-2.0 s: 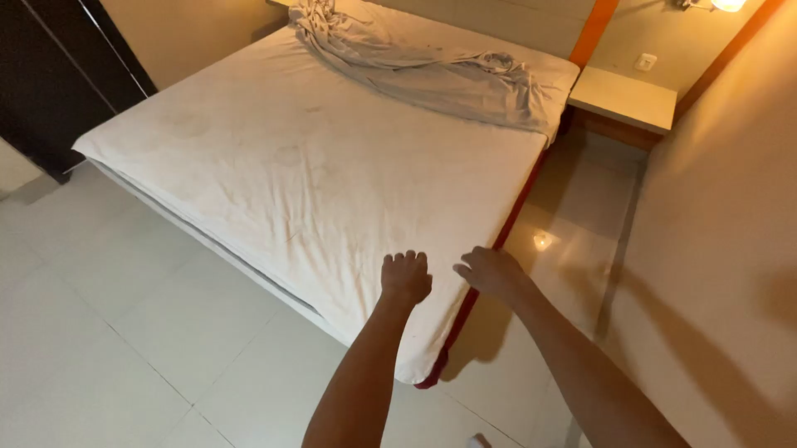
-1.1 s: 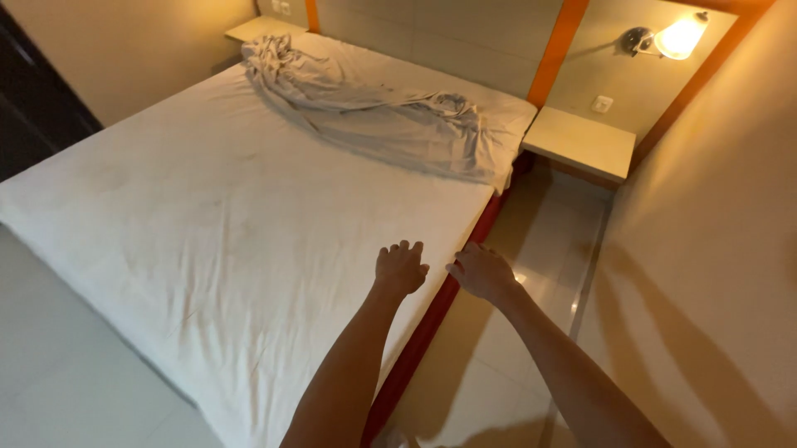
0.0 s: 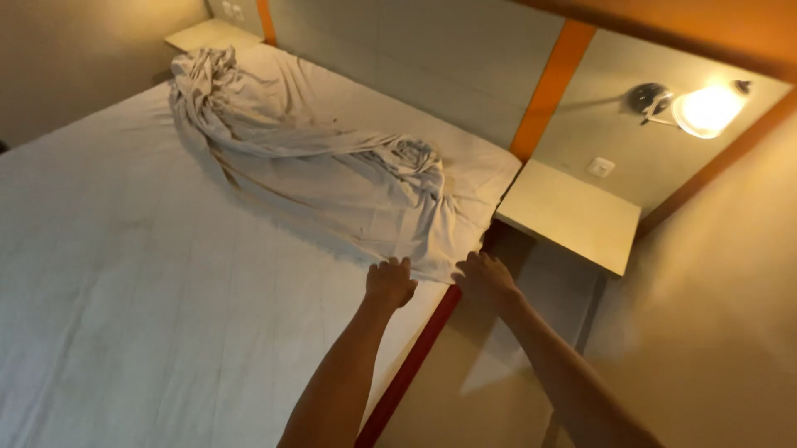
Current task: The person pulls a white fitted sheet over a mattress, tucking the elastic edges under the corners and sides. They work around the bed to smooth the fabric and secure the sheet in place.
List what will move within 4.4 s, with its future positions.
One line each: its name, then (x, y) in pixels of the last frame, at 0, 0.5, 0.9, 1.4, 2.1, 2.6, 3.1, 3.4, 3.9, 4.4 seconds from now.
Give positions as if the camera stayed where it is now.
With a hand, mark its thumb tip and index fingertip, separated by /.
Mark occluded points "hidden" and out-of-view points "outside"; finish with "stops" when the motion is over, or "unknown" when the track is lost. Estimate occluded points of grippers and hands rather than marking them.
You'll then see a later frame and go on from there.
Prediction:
white fitted sheet: (342, 156) (342, 156) (342, 156) (378, 208) (390, 203) (380, 206) (383, 211) (385, 209) (393, 197) (396, 195)
left hand: (416, 282)/(403, 261) (422, 244)/(412, 242) (437, 252)/(428, 250) (435, 262)/(433, 266) (431, 289)/(432, 291) (443, 237)/(440, 228) (439, 243)/(436, 246) (438, 247)/(437, 250) (438, 252)/(436, 255) (432, 234)/(428, 221)
right hand: (455, 278)/(460, 269) (456, 240)/(458, 235) (446, 241)/(455, 241) (444, 248)/(444, 250) (454, 283)/(448, 283) (458, 239)/(463, 224) (455, 243)/(458, 228) (451, 230)/(450, 216) (439, 234)/(436, 229) (440, 245)/(440, 243)

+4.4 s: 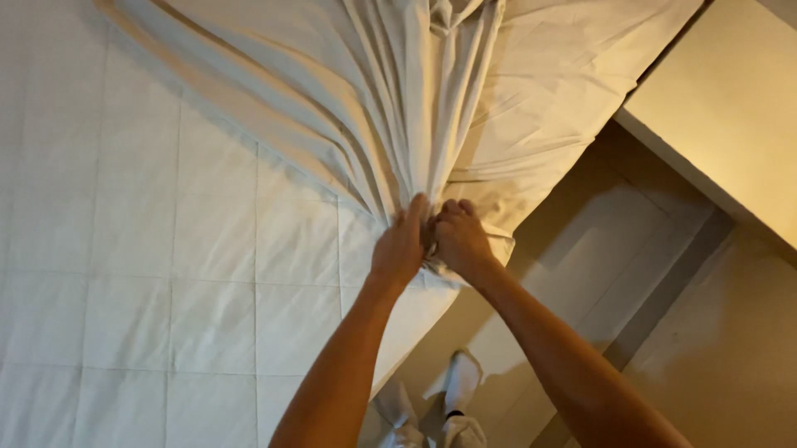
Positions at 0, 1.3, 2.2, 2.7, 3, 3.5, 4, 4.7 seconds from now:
white fitted sheet: (417, 87) (417, 89) (404, 71) (431, 70) (430, 76) (418, 77) (412, 85) (438, 75)
left hand: (419, 234)/(424, 201) (343, 213)/(336, 199) (360, 238)/(363, 231) (376, 206)/(372, 206) (401, 200)/(396, 195) (419, 179)/(410, 162) (433, 172)/(433, 167) (371, 252)/(365, 251)
right hand: (436, 241)/(440, 235) (373, 219)/(372, 210) (380, 179)/(386, 178) (400, 247)/(397, 251) (411, 251)/(416, 258) (439, 141)/(454, 119) (450, 134)/(447, 122) (393, 222)/(389, 216)

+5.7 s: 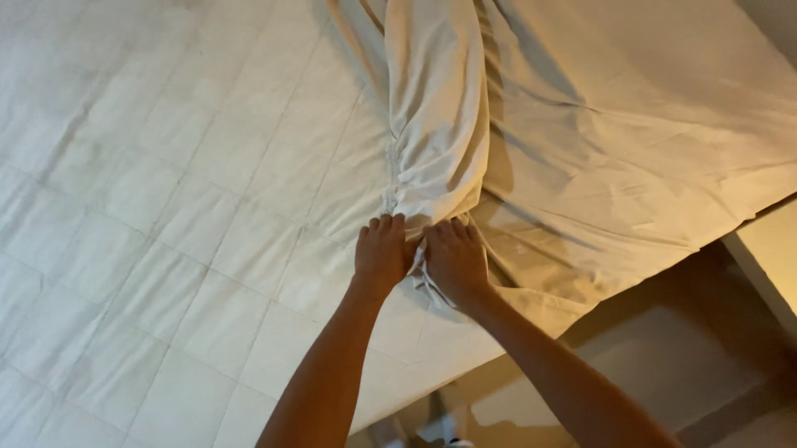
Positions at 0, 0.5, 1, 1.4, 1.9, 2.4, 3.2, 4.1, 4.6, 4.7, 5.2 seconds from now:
white fitted sheet: (536, 137) (520, 137) (509, 130) (499, 144) (492, 153) (504, 158) (485, 171) (473, 195) (474, 177) (476, 171) (486, 186)
left hand: (414, 245)/(401, 230) (403, 246)/(401, 237) (355, 269)/(357, 268) (370, 252)/(364, 233) (409, 262)/(417, 233) (403, 288)/(404, 287) (478, 261)/(480, 232) (477, 363)/(478, 361) (460, 281)/(468, 263) (457, 276)/(460, 266) (447, 289)/(445, 282)
right hand: (424, 251)/(425, 243) (430, 225)/(437, 208) (384, 246)/(378, 235) (418, 229)/(418, 210) (450, 272)/(450, 255) (442, 287)/(438, 274) (507, 269)/(504, 237) (517, 366)/(510, 359) (497, 297)/(512, 281) (498, 284)/(509, 276) (474, 319)/(482, 313)

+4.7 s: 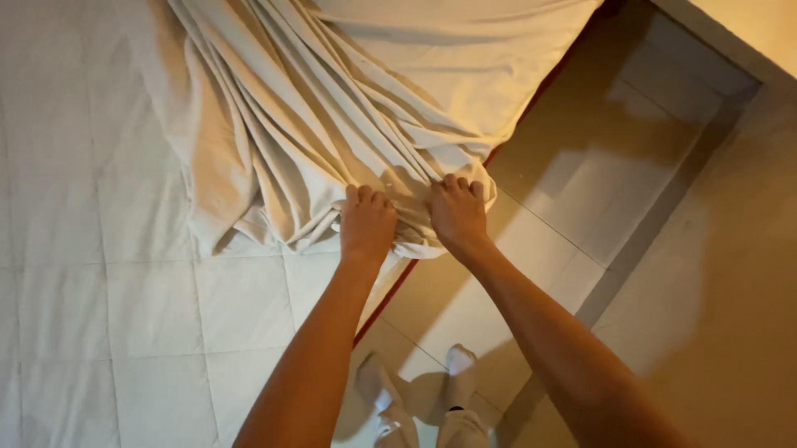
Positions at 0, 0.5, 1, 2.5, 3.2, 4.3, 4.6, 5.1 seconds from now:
white fitted sheet: (349, 100) (368, 111) (385, 118) (390, 131) (363, 156) (378, 126) (394, 110) (444, 111)
left hand: (385, 217)/(383, 206) (383, 234)/(377, 228) (376, 271)/(373, 271) (328, 246)/(327, 244) (321, 270)/(337, 256) (337, 280)/(347, 270) (341, 292)/(367, 267) (358, 325)/(364, 303)
right hand: (426, 205)/(433, 191) (420, 249)/(425, 239) (433, 270)/(430, 266) (408, 266)/(408, 261) (355, 299)/(362, 288) (381, 321)/(377, 312) (395, 327)/(398, 304) (420, 342)/(430, 321)

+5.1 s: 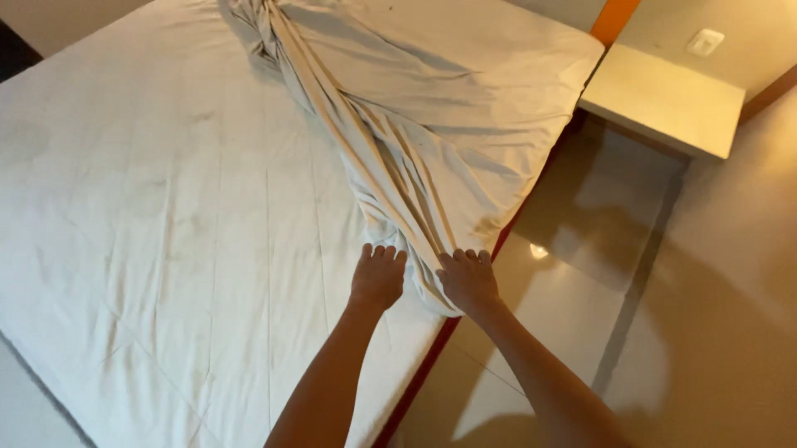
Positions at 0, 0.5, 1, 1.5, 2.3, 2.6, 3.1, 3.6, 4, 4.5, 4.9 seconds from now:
white fitted sheet: (430, 118) (419, 120) (395, 100) (413, 107) (440, 164) (442, 170) (446, 173) (452, 175) (470, 172) (477, 170) (473, 166)
left hand: (396, 274)/(398, 258) (398, 293)/(393, 277) (392, 289)/(387, 275) (388, 270)/(391, 257) (411, 252)/(418, 236) (416, 239)/(416, 233) (399, 255)/(403, 249) (396, 250)/(397, 246) (399, 251)/(401, 243) (425, 256)/(425, 252) (415, 264)/(416, 264)
right hand: (441, 273)/(446, 260) (432, 287)/(441, 278) (418, 282)/(426, 277) (417, 279)/(425, 272) (425, 260)/(427, 259) (435, 246)/(435, 246) (428, 261)/(428, 259) (419, 263)/(413, 256) (430, 260)/(428, 258) (458, 256)/(452, 254) (446, 265)/(444, 261)

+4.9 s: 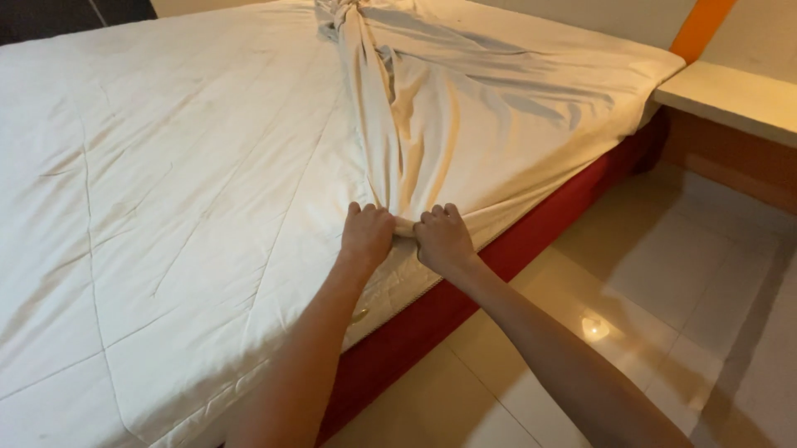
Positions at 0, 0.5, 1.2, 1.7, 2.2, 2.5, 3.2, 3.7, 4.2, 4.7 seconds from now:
white fitted sheet: (479, 100) (493, 102) (517, 114) (499, 112) (497, 114) (485, 110) (475, 123) (484, 121) (474, 132) (474, 124)
left hand: (383, 230)/(387, 232) (397, 235)/(397, 222) (396, 262)/(402, 257) (393, 276)/(397, 262) (377, 254)/(380, 252) (362, 271)/(366, 268) (370, 270)/(372, 265) (395, 273)/(391, 256) (433, 257)/(432, 255) (403, 271)/(409, 267)
right hand: (424, 240)/(424, 235) (423, 235)/(420, 227) (422, 275)/(418, 262) (430, 275)/(431, 272) (420, 270)/(414, 265) (403, 280)/(399, 273) (390, 279)/(382, 271) (407, 287)/(408, 288) (450, 253)/(450, 251) (434, 263)/(432, 258)

